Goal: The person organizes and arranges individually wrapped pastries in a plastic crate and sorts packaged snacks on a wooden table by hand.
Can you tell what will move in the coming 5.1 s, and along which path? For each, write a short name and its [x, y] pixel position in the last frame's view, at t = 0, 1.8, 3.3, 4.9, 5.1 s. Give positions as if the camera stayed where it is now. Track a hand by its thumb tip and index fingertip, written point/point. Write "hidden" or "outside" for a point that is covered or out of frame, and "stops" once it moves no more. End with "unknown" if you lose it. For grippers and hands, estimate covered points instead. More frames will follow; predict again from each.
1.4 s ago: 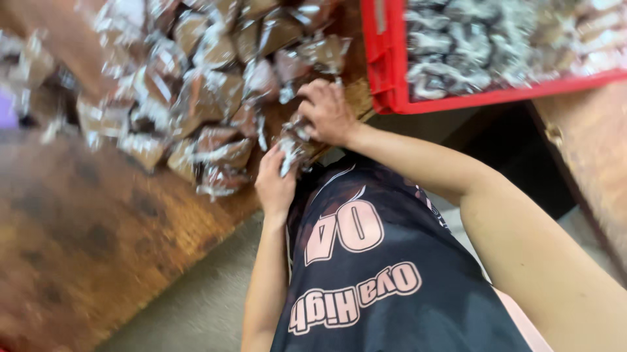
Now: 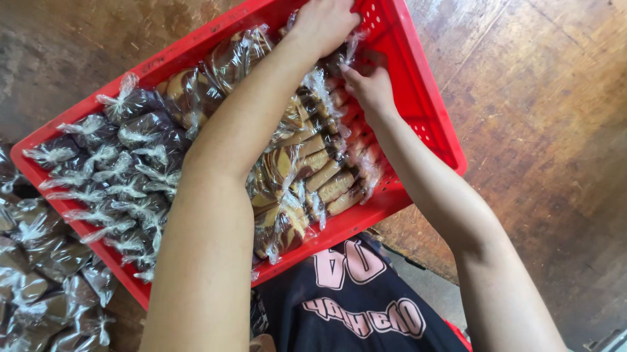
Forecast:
wrapped tan pastry wedge: hidden outside outside [95, 342] outside
wrapped brown pastry wedge: hidden hidden hidden [17, 288] [62, 350]
left hand: [346, 27]/[347, 24] outside outside/[1, 319] [113, 334]/[92, 337] [125, 348]/[101, 349]

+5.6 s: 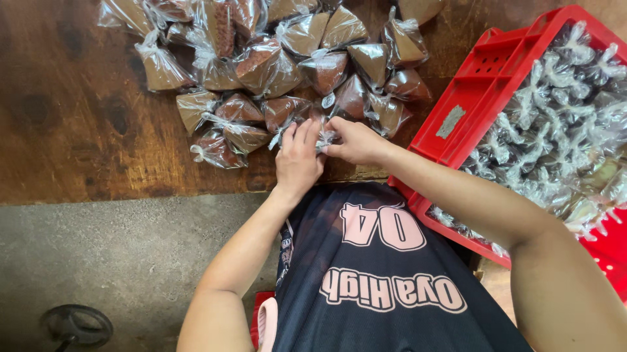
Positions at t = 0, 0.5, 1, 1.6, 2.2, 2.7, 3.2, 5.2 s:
wrapped tan pastry wedge: [310, 132] [313, 137] [322, 135] [563, 220] outside [625, 279] hidden hidden
wrapped brown pastry wedge: [344, 29] [373, 35] [409, 42] [609, 310] [611, 314] [615, 288] outside hidden
left hand: [320, 153]/[321, 124] [317, 154]/[325, 132] [322, 148]/[327, 128] [528, 225]/[562, 208] [626, 295]/outside outside outside [237, 10]/outside

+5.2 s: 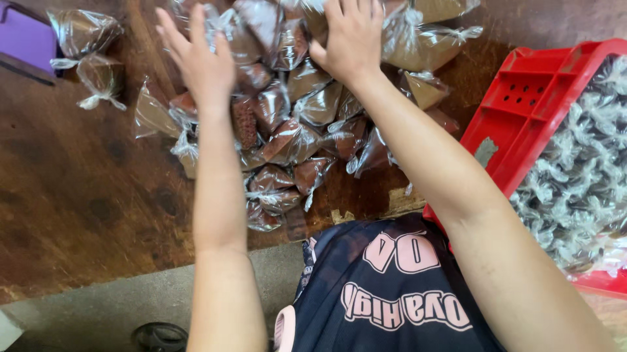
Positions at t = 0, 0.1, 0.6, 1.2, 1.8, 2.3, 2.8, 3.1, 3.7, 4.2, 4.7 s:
wrapped brown pastry wedge: hidden hidden [222, 100] [352, 194] [361, 200] [368, 207] [365, 216] [371, 211] [559, 267] outside outside
wrapped reddish-brown pastry wedge: hidden [343, 34] [400, 130] [393, 195] [381, 209] [379, 221] [376, 226] [378, 220] hidden hidden hidden
wrapped brown pastry wedge: hidden hidden hidden hidden hidden [270, 148] [264, 132] [396, 180] [625, 335] outside hidden
left hand: [216, 33]/[193, 3] [241, 52]/[215, 21] [248, 95]/[210, 106] [367, 210]/[347, 185] [366, 222]/[373, 192] [366, 216]/[377, 205] [366, 214]/[374, 199] [367, 219]/[376, 203] [533, 278]/[571, 260] outside outside
right hand: [322, 44]/[335, 11] [338, 49]/[351, 18] [424, 143]/[430, 122] [404, 204]/[398, 191] [381, 219]/[377, 194] [386, 187]/[379, 166] [281, 153]/[262, 142] [406, 200]/[407, 158] [607, 346]/[621, 327] outside outside

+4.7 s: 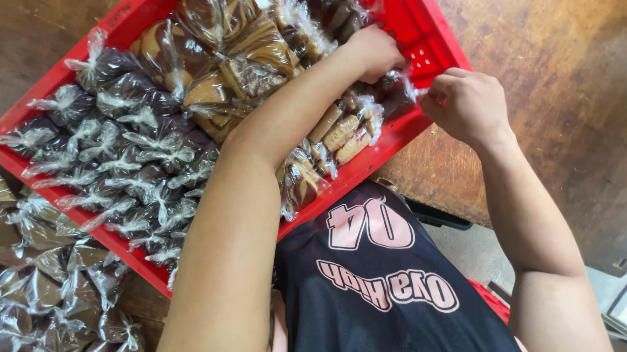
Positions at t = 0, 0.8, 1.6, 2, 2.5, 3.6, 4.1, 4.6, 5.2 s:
wrapped tan pastry wedge: outside outside outside [70, 287] outside outside outside outside outside
wrapped brown pastry wedge: hidden hidden [98, 310] [98, 310] [98, 310] outside [106, 347] [126, 342] [115, 343]
left hand: [374, 70]/[395, 69] [372, 76]/[400, 31] outside [112, 320]/[91, 317] [130, 297]/[109, 294] outside unknown
right hand: [426, 95]/[436, 97] [440, 26]/[444, 18] [118, 326]/[107, 318] [107, 262]/[77, 254] outside [81, 316]/[93, 323] [78, 338]/[69, 334] [111, 338]/[110, 331] [103, 340]/[96, 329]

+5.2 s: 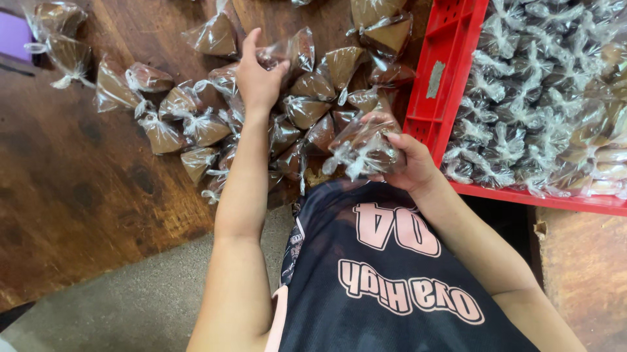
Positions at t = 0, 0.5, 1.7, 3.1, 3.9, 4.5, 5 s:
wrapped tan pastry wedge: [377, 147] [397, 134] outside outside outside stops
wrapped brown pastry wedge: [351, 147] [366, 124] hidden hidden hidden hidden hidden
wrapped reddish-brown pastry wedge: [292, 52] [312, 70] [545, 155] [544, 163] [569, 173] [599, 171] outside
left hand: [287, 64]/[256, 28] [304, 71]/[294, 51] [570, 155]/[546, 135] [564, 171]/[550, 153] [576, 176]/[570, 152] outside outside
right hand: [395, 137]/[365, 121] [412, 133]/[387, 99] outside outside outside [620, 170]/[605, 153] outside

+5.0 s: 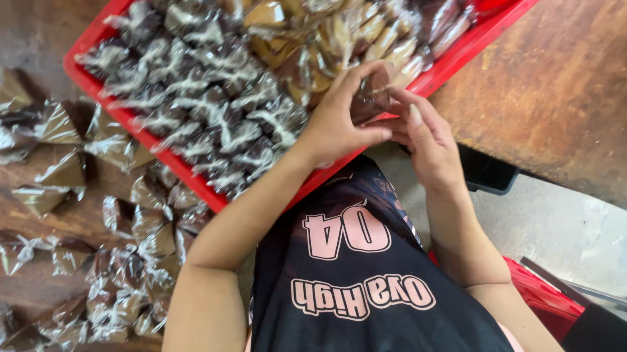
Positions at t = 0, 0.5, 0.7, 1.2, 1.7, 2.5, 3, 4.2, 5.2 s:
wrapped reddish-brown pastry wedge: [372, 95] outside outside hidden hidden hidden hidden hidden hidden
wrapped brown pastry wedge: hidden hidden hidden hidden hidden hidden [141, 258] [151, 245] [122, 240]
left hand: [385, 130]/[375, 62] outside outside [476, 31]/outside [483, 27]/outside [143, 202]/[112, 188] [72, 180]/[35, 178] outside [72, 204]/[31, 191]
right hand: [414, 112]/[395, 92] outside outside outside outside [407, 31]/[395, 17] [201, 187]/[196, 181] [152, 240]/[165, 234] [139, 222]/[127, 211]

